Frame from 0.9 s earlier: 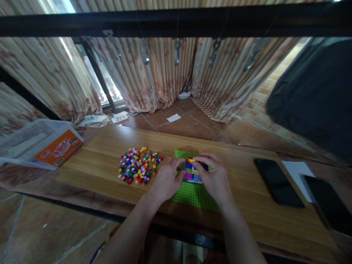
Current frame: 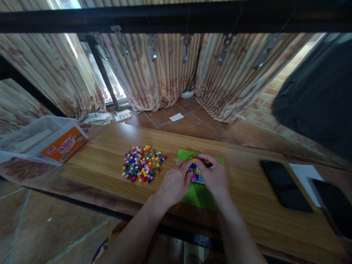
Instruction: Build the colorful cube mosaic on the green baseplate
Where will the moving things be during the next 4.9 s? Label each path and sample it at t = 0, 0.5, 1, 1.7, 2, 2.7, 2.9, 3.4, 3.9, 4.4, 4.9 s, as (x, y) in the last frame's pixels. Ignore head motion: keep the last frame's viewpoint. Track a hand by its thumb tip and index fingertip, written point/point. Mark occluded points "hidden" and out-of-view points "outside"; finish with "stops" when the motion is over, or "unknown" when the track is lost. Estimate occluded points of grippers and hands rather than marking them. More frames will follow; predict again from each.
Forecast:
small yellow brick: hidden hidden hidden hidden (163, 157) (200, 161) (223, 159) (212, 163) (208, 162) stops
left hand: (190, 173)/(196, 164) (188, 171)/(191, 160) (141, 160)/(147, 160) (148, 164)/(152, 166) (163, 161)/(165, 161) (193, 164)/(193, 163) (189, 165)/(190, 165) (189, 169)/(192, 167) (190, 171)/(193, 167) (189, 171)/(193, 166) (171, 164)/(176, 164)
right hand: (196, 159)/(196, 157) (206, 155)/(206, 153) (226, 155)/(227, 157) (218, 155)/(217, 156) (211, 156)/(210, 154) (203, 164)/(200, 163) (221, 161)/(220, 160) (212, 163)/(210, 163) (209, 163)/(210, 162) (209, 164)/(211, 158) (220, 160)/(222, 157)

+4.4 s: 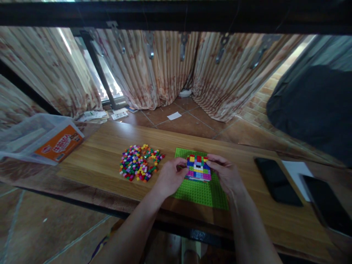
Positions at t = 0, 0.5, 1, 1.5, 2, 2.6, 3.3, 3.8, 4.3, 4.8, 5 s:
small yellow brick: hidden hidden hidden (165, 159) (191, 163) (196, 164) (204, 161) stops
left hand: (187, 169)/(191, 165) (169, 163)/(174, 163) (155, 165)/(156, 166) (165, 160)/(167, 163) (195, 166)/(191, 164) (197, 164)/(195, 165) (188, 166)/(190, 165) stops
right hand: (206, 162)/(208, 157) (217, 158)/(218, 155) (218, 157)/(219, 156) (216, 156)/(216, 154) (192, 168)/(189, 164) (199, 166)/(195, 165) (207, 162)/(204, 163) (204, 161)/(205, 158) (203, 162)/(204, 157) (207, 158)/(205, 158) (207, 159)/(205, 158)

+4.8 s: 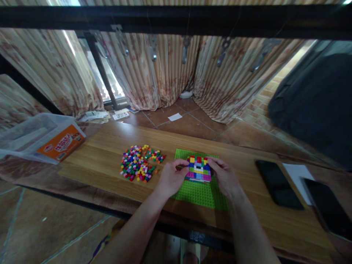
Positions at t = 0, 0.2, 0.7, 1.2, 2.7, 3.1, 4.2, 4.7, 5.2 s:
small yellow brick: hidden hidden hidden hidden (196, 163) (214, 163) (207, 163) stops
left hand: (188, 169)/(192, 165) (188, 169)/(192, 166) (167, 162)/(171, 162) (150, 160)/(154, 159) (194, 166)/(194, 165) (185, 165)/(187, 161) (188, 170)/(189, 162) stops
right hand: (208, 160)/(206, 159) (207, 160)/(206, 159) (216, 159)/(212, 160) (218, 159)/(217, 160) (198, 165)/(196, 163) (215, 164)/(213, 162) (208, 160)/(206, 162) (206, 161)/(206, 161) (212, 156)/(206, 161)

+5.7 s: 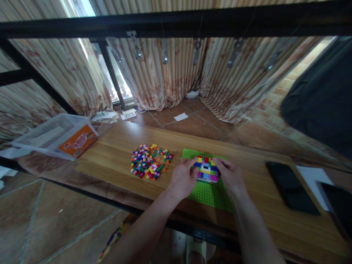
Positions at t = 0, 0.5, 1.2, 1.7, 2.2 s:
left hand: (196, 169)/(200, 159) (196, 169)/(199, 159) (146, 167)/(151, 167) (149, 170)/(153, 169) (149, 170)/(154, 169)
right hand: (213, 158)/(211, 160) (214, 161)/(211, 157) (234, 154)/(233, 157) (160, 185)/(154, 185) (160, 179)/(156, 179)

